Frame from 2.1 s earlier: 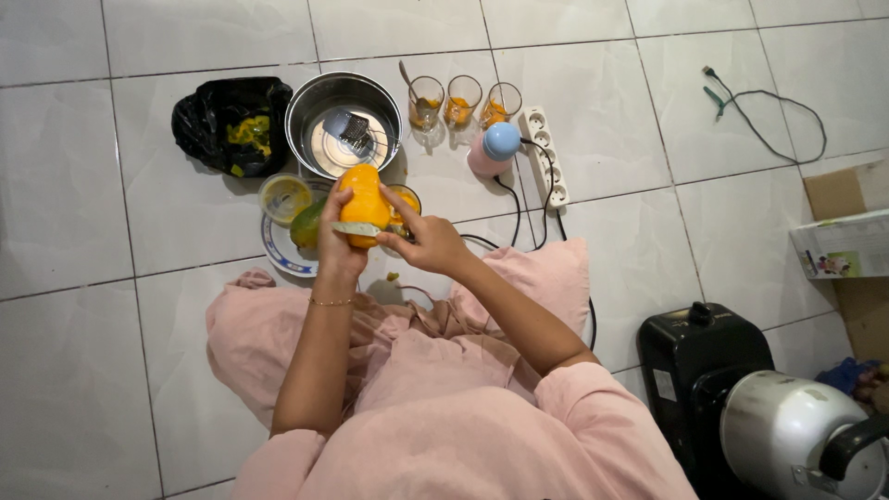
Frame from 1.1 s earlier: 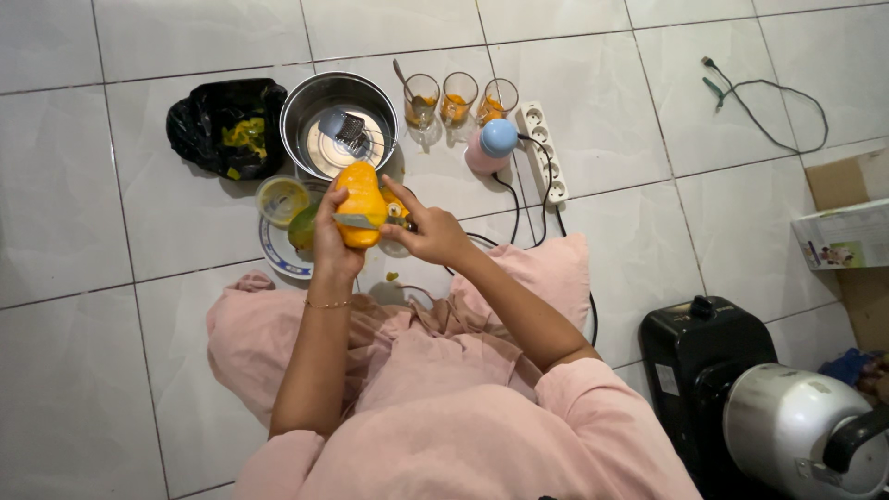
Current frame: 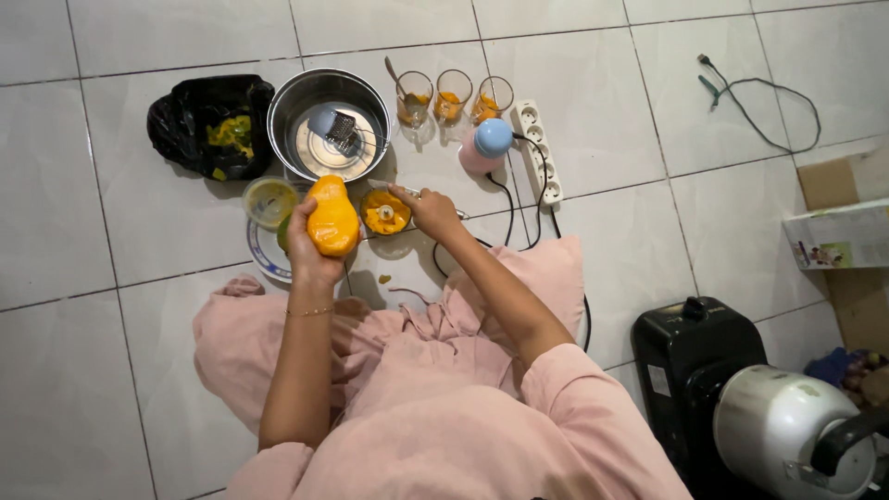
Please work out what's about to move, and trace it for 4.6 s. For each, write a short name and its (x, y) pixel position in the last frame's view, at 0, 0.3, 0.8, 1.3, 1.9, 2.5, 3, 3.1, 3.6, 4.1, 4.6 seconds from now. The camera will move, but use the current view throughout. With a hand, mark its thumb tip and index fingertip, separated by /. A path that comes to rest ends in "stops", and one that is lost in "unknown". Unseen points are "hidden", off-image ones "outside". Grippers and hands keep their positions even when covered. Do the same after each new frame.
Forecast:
peeled orange mango: (332, 217) (331, 216) (331, 213) (341, 208) (350, 208) (346, 212) (345, 216) (350, 217) (353, 223) (352, 221) (326, 222)
small kitchen knife: (411, 194) (412, 197) (406, 194) (374, 234) (370, 233) (369, 234) (377, 237) (374, 236) (380, 219) (377, 208) (388, 199)
left hand: (310, 201)/(329, 190) (308, 200)/(329, 191) (310, 197)/(321, 181) (322, 196)/(328, 170) (329, 196)/(339, 169) (327, 199)/(342, 173) (327, 202)/(344, 179) (333, 200)/(350, 174) (337, 203)/(355, 181) (332, 202)/(358, 194) (304, 207)/(327, 201)
right hand: (416, 203)/(389, 187) (420, 208)/(387, 196) (404, 200)/(398, 165) (377, 245)/(372, 186) (373, 247)/(374, 183) (377, 247)/(377, 182) (386, 247)/(381, 181) (383, 248)/(380, 182) (386, 236)/(379, 176) (384, 223)/(364, 194) (388, 209)/(374, 186)

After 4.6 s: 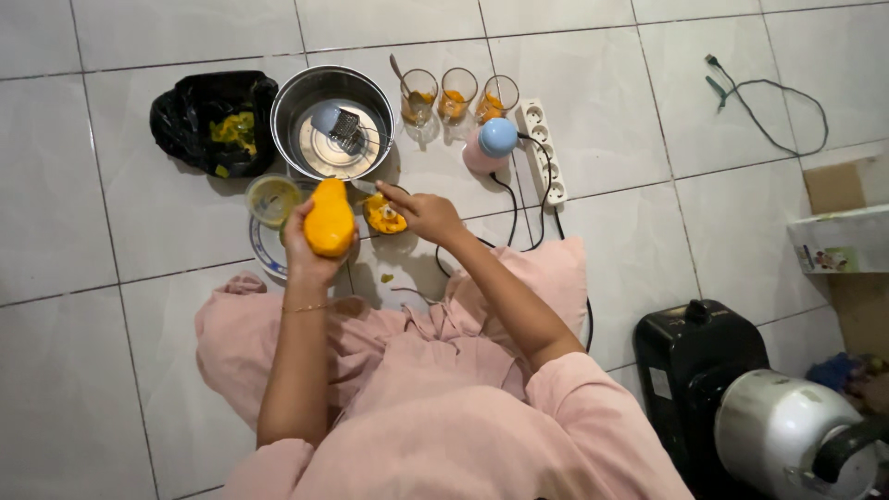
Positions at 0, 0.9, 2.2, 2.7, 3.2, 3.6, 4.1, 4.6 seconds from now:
peeled orange mango: (329, 218) (323, 220) (356, 216) (360, 222) (360, 222) (360, 223) (336, 219) (328, 223)
small kitchen knife: (392, 196) (410, 195) (379, 228) (389, 218) (388, 211) (385, 204) (396, 203) (402, 212)
left hand: (308, 203)/(331, 198) (301, 204)/(327, 200) (338, 201)/(352, 176) (342, 204)/(364, 184) (340, 206)/(360, 183) (343, 206)/(367, 194) (317, 203)/(337, 197) (309, 207)/(330, 200)
right hand: (392, 206)/(378, 183) (409, 207)/(383, 186) (384, 240)/(385, 175) (392, 233)/(393, 170) (393, 226)/(383, 173) (390, 215)/(378, 173) (397, 212)/(388, 185) (405, 222)/(376, 202)

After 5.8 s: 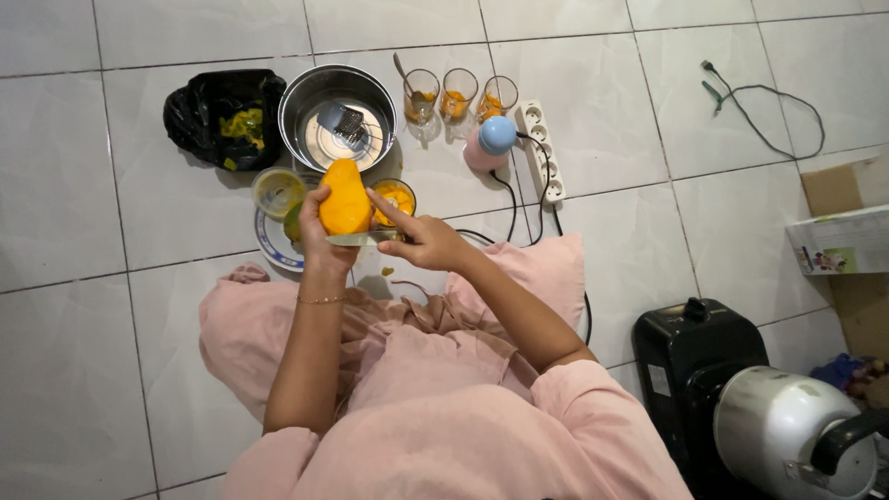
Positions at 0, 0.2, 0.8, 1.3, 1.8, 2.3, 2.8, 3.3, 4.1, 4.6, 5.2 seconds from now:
small kitchen knife: (374, 237) (373, 236) (375, 223) (388, 205) (425, 206) (427, 207) (391, 220) (381, 233) (370, 229) (373, 230) (382, 220)
left hand: (324, 188)/(342, 172) (326, 190)/(345, 173) (327, 193)/(347, 175) (334, 196)/(352, 180) (315, 201)/(334, 191) (315, 201)/(336, 191) (328, 195)/(343, 176) (332, 196)/(350, 176) (337, 197)/(350, 175) (339, 198)/(354, 178) (337, 200)/(355, 182)
right hand: (380, 250)/(373, 189) (376, 250)/(373, 188) (378, 236)/(380, 178) (391, 213)/(380, 179) (419, 209)/(407, 189) (436, 212)/(407, 193) (398, 232)/(393, 182) (382, 246)/(376, 183) (370, 243)/(370, 181) (374, 240)/(376, 179) (384, 235)/(386, 172)

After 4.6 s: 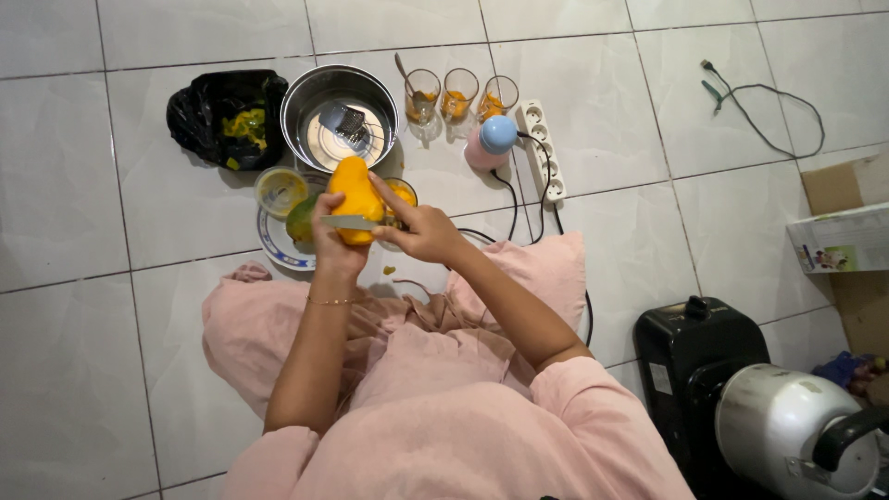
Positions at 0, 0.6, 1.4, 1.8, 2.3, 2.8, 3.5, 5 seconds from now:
peeled orange mango: (354, 200) (354, 201) (359, 208) (342, 215) (340, 214) (347, 207) (355, 206) (365, 208)
small kitchen knife: (372, 225) (382, 215) (397, 197) (424, 198) (423, 205) (429, 179) (385, 224) (399, 213)
left hand: (339, 194)/(354, 174) (337, 196)/(355, 177) (340, 196)/(359, 180) (322, 204)/(342, 194) (320, 203)/(341, 193) (322, 196)/(351, 186) (332, 194)/(356, 178) (345, 195)/(376, 187)
right hand: (374, 235)/(376, 174) (384, 230)/(385, 167) (404, 207)/(395, 175) (423, 204)/(412, 184) (433, 213)/(406, 199) (416, 185)/(429, 146) (388, 238)/(383, 176) (401, 227)/(403, 162)

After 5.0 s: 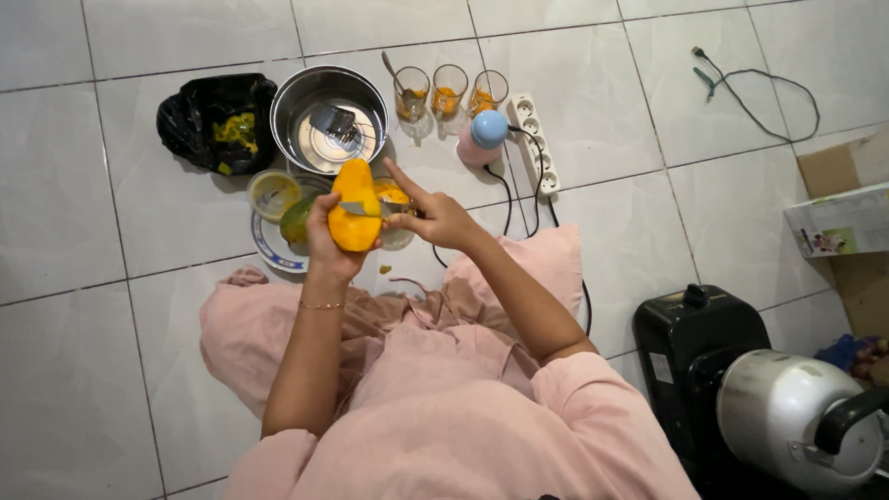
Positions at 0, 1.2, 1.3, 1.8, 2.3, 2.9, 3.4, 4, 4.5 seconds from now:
peeled orange mango: (354, 206) (336, 211) (337, 210) (340, 208) (339, 204) stops
small kitchen knife: (388, 210) (414, 196) (417, 196) (422, 200) (377, 212) (361, 242) (360, 236) stops
left hand: (332, 193)/(364, 184) (314, 198)/(345, 194) (315, 198)/(345, 193) (319, 195)/(350, 192) (317, 194)/(341, 181) (318, 192)/(331, 175) (324, 189)/(333, 169) (319, 193)/(333, 173) (317, 198)/(335, 186)
right hand: (390, 224)/(389, 158) (419, 203)/(400, 186) (422, 205)/(401, 192) (427, 213)/(395, 200) (386, 225)/(382, 173) (367, 254)/(359, 191) (366, 247)/(363, 182) stops

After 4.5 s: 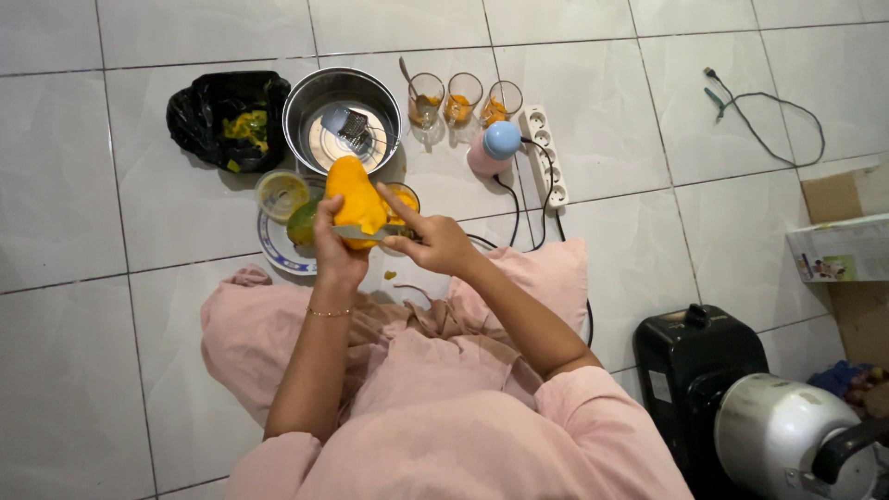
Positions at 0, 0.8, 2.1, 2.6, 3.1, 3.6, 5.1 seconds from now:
small kitchen knife: (381, 233) (378, 219) (431, 209) (419, 192) (389, 243) (389, 244) (378, 251)
left hand: (334, 200)/(352, 188) (335, 202)/(341, 182) (312, 207)/(348, 194) (313, 201)/(341, 185) (313, 193)/(355, 187) (317, 196)/(350, 186) (339, 193)/(348, 171)
right hand: (384, 244)/(382, 185) (383, 234)/(375, 189) (434, 220)/(409, 201) (419, 203)/(424, 169) (392, 255)/(383, 192) (394, 255)/(383, 197) (384, 264)/(371, 202)

